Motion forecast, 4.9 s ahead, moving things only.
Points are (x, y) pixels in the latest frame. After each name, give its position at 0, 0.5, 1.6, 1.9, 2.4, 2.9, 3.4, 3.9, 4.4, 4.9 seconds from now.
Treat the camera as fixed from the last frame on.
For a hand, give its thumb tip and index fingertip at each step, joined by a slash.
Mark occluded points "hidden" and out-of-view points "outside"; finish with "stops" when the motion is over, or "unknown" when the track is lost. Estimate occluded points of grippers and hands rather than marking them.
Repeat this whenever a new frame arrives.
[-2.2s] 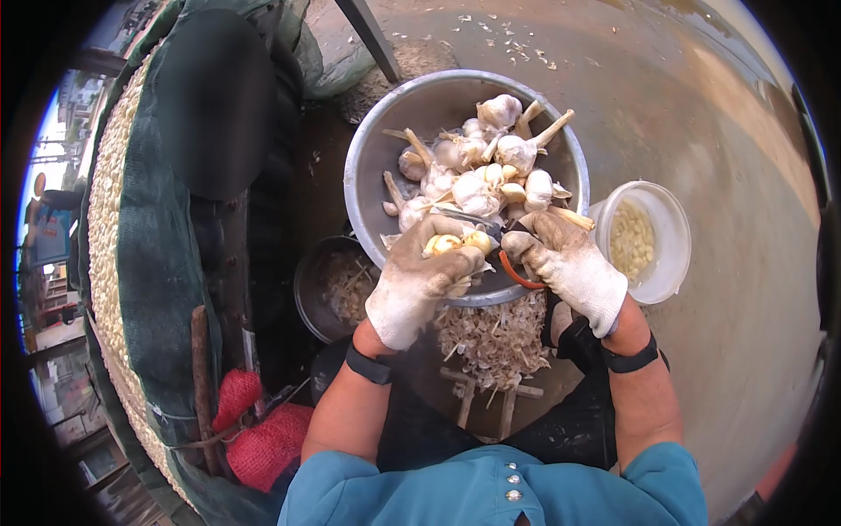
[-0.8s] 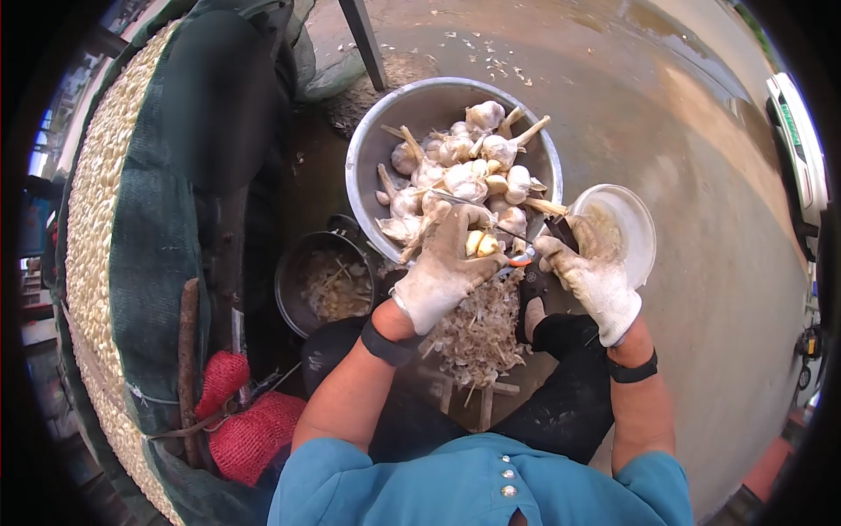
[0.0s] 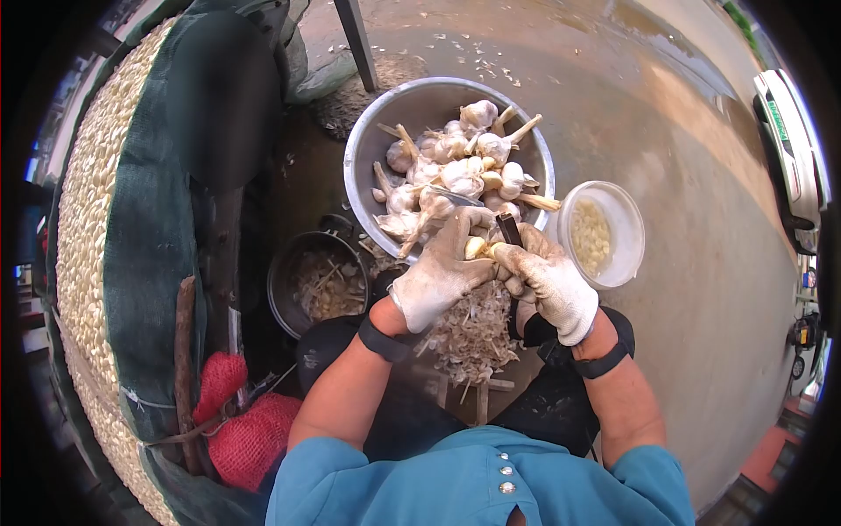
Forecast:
partly peeled garlic bulb: (476, 249) (466, 239) (469, 271) (467, 259) (464, 241) (472, 250) (468, 248) (466, 244) (466, 249) (469, 253)
small dark-handled knife: (510, 231) (523, 227) (533, 266) (531, 236) (525, 247) (512, 255) (508, 258) (514, 252) (509, 255) (507, 260)
garlic clove: (494, 250) (508, 243) (516, 244) (510, 242) (496, 236) (496, 249) (495, 247) (495, 243) (492, 249) (491, 253)
left hand: (500, 267)/(495, 222) (489, 252)/(488, 232) (482, 235)/(491, 234) (499, 251)/(514, 232) (489, 246)/(489, 228) (494, 265)/(498, 240) (493, 264)/(492, 246) (494, 251)/(498, 238) (493, 254)/(494, 247) (496, 256)/(494, 251)
right hand: (502, 249)/(493, 245) (526, 245)/(508, 233) (528, 240)/(506, 240) (517, 250)/(504, 241) (533, 255)/(512, 264) (519, 263)/(505, 268) (519, 260)/(501, 260) (516, 269)/(518, 252) (510, 267)/(513, 260) (515, 270)/(518, 268)

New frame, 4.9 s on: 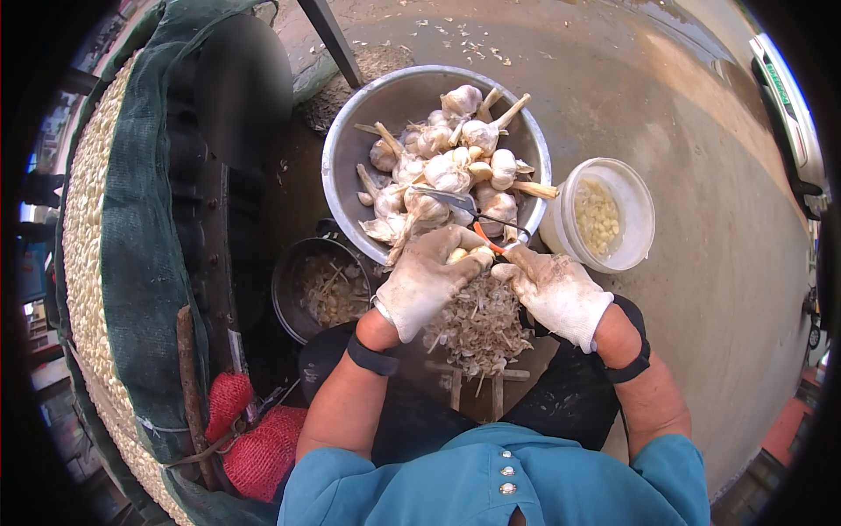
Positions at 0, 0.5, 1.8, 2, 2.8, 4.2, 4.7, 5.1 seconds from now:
partly peeled garlic bulb: (457, 256) (455, 259) (487, 379) (489, 398) hidden (513, 427) (515, 418) (517, 417)
small dark-handled knife: (501, 259) (500, 263) (516, 375) (518, 393) hidden (619, 365) (551, 385) (561, 384)
garlic clove: (481, 255) (485, 261) (511, 372) (513, 392) (523, 421) hidden hidden hidden
left hand: (486, 258)/(485, 252) (488, 264)/(487, 265) (516, 387)/(515, 364) (509, 405)/(516, 394) (524, 432)/(524, 408) (498, 399)/(535, 365) (508, 416)/(539, 374) (535, 435)/(538, 390)
right hand: (509, 271)/(513, 266) (519, 284)/(502, 269) (535, 385)/(525, 391) (536, 406)/(524, 404) (541, 410)/(529, 397) (594, 379)/(593, 362) (531, 408)/(529, 378) (544, 401)/(533, 385)

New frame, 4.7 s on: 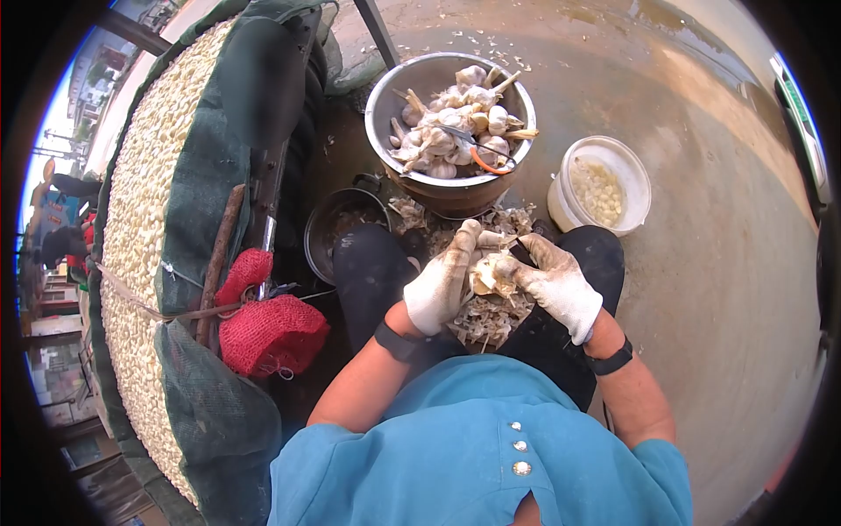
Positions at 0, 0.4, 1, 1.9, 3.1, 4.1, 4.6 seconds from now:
partly peeled garlic bulb: (489, 275) (491, 275) (488, 289) (489, 291) (477, 268) (484, 305) (483, 304)
small dark-handled knife: (523, 252) (531, 250) (528, 259) (524, 272) (492, 270) hidden hidden
left hand: (472, 232)/(509, 235) (503, 280)/(510, 250) (479, 275)/(493, 262) (480, 267)/(493, 275) (457, 242)/(474, 252) (480, 264)/(490, 261) (505, 286)/(502, 290)
right hand: (503, 267)/(506, 251) (515, 262)/(508, 253) (535, 256)/(520, 273) (506, 295)/(511, 269) (477, 279)/(492, 281) (524, 263)/(508, 280) (527, 264)/(512, 279)

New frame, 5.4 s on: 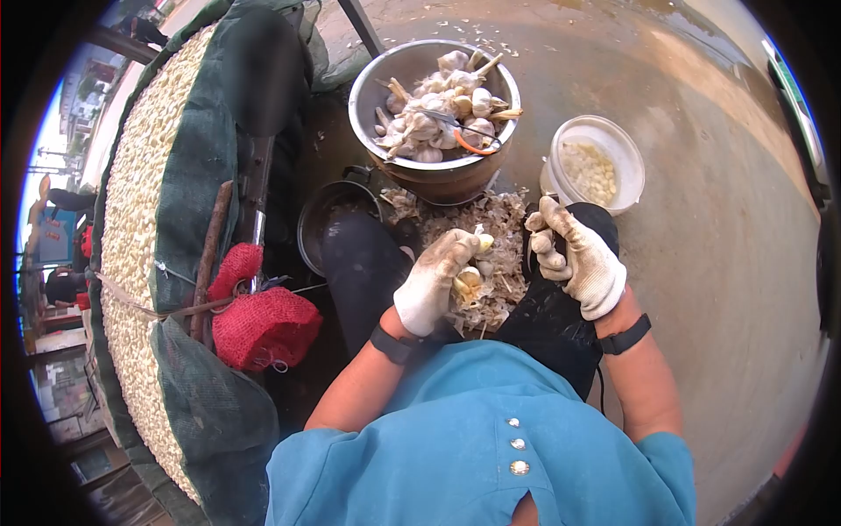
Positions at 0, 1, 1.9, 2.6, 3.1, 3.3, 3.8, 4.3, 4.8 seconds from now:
partly peeled garlic bulb: (467, 281) (471, 289) (472, 294) (476, 298) (479, 301) (480, 302) (479, 295) (478, 289) (477, 284)
garlic clove: (482, 242) (500, 258) (504, 262) (504, 274) (506, 271) (511, 269) (518, 260) (514, 261) (510, 261)
left hand: (460, 241)/(487, 249) (480, 252)/(489, 260) (480, 256)/(489, 252) (503, 278)/(504, 279) (506, 272)/(505, 287) (496, 263)/(503, 271) (504, 272)/(499, 272) (503, 282)/(506, 274) (483, 248)/(487, 251)
right hand: (554, 204)/(536, 225) (506, 270)/(505, 247) (505, 280)/(508, 257) (520, 269)/(506, 262) (522, 266)/(511, 270) (523, 266)/(505, 261) (526, 254)/(512, 255) (512, 267)/(507, 268) (524, 261)/(507, 253)

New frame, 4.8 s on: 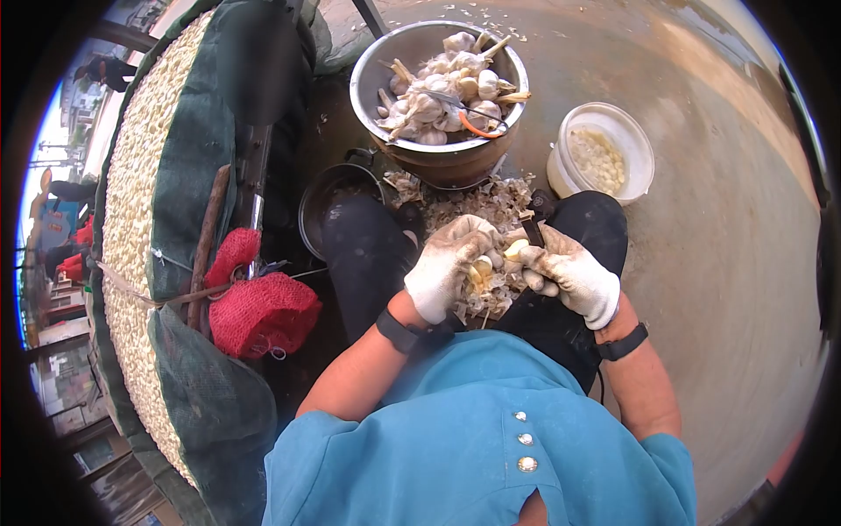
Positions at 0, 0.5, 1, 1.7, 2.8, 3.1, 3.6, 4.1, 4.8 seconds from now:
partly peeled garlic bulb: (480, 272) hidden hidden hidden hidden hidden hidden (459, 285) (456, 299)
small dark-handled knife: (534, 234) (530, 232) (529, 226) (532, 235) (502, 259) (502, 258) (494, 258) (502, 262) hidden
garlic clove: (515, 250) (508, 247) (503, 243) (480, 236) (493, 245) (493, 244) (485, 239) (477, 241) (482, 266)
left hand: (487, 235)/(491, 239) (504, 258)/(513, 239) (495, 250)/(505, 225) (484, 246)/(492, 227) (488, 274)/(495, 257) (487, 276)/(495, 257) (486, 266)/(493, 238) (469, 246)/(480, 231) (469, 255)/(494, 252)
right hand: (530, 250)/(513, 241) (523, 248)/(508, 238) (518, 242)/(509, 242) (523, 259)/(507, 255) (516, 263)/(505, 276) (519, 262)/(505, 272) (511, 263)/(494, 263) (510, 267)/(497, 269) (508, 270)/(490, 267)

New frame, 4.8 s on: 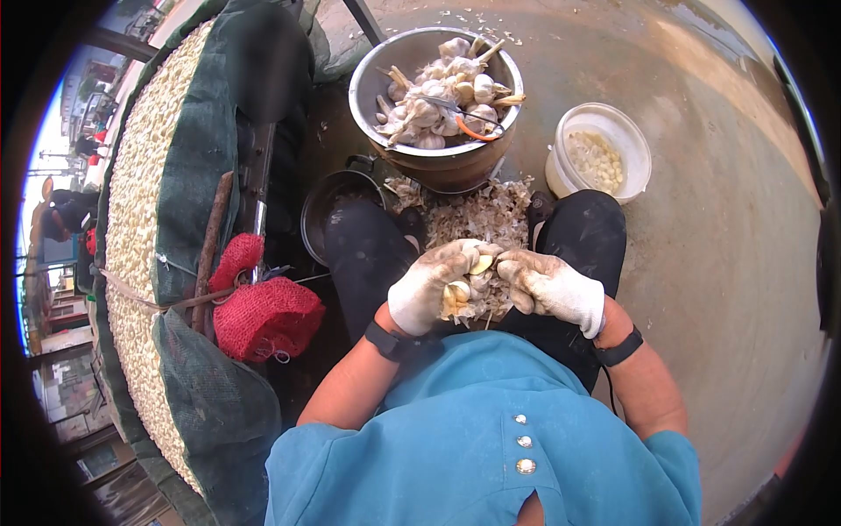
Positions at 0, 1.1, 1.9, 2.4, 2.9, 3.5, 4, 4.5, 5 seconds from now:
partly peeled garlic bulb: (456, 297) (477, 258) (476, 260) (472, 269) (484, 289) (488, 292) (488, 282) (481, 280) (487, 254)
small dark-handled knife: hidden (627, 166) (500, 248) hidden hidden (516, 232) (532, 218) (548, 204) (542, 217)
garlic clove: (481, 264) (616, 133) hidden hidden hidden hidden hidden hidden hidden
left hand: (467, 254)/(493, 251) (460, 218)/(482, 220) (467, 219)/(480, 226) (468, 223)/(483, 229) (492, 255)/(503, 262) (492, 247)/(506, 245) (491, 244)/(501, 249) (484, 233)/(492, 236) (476, 202)/(493, 219)
right hand: (507, 268)/(489, 266) (612, 166)/(610, 167) (481, 257)/(499, 249) (517, 237)/(502, 249) (512, 243)/(501, 250) (500, 245)/(498, 248) (518, 227)/(508, 236) (530, 214)/(529, 207) (523, 227)/(526, 223)

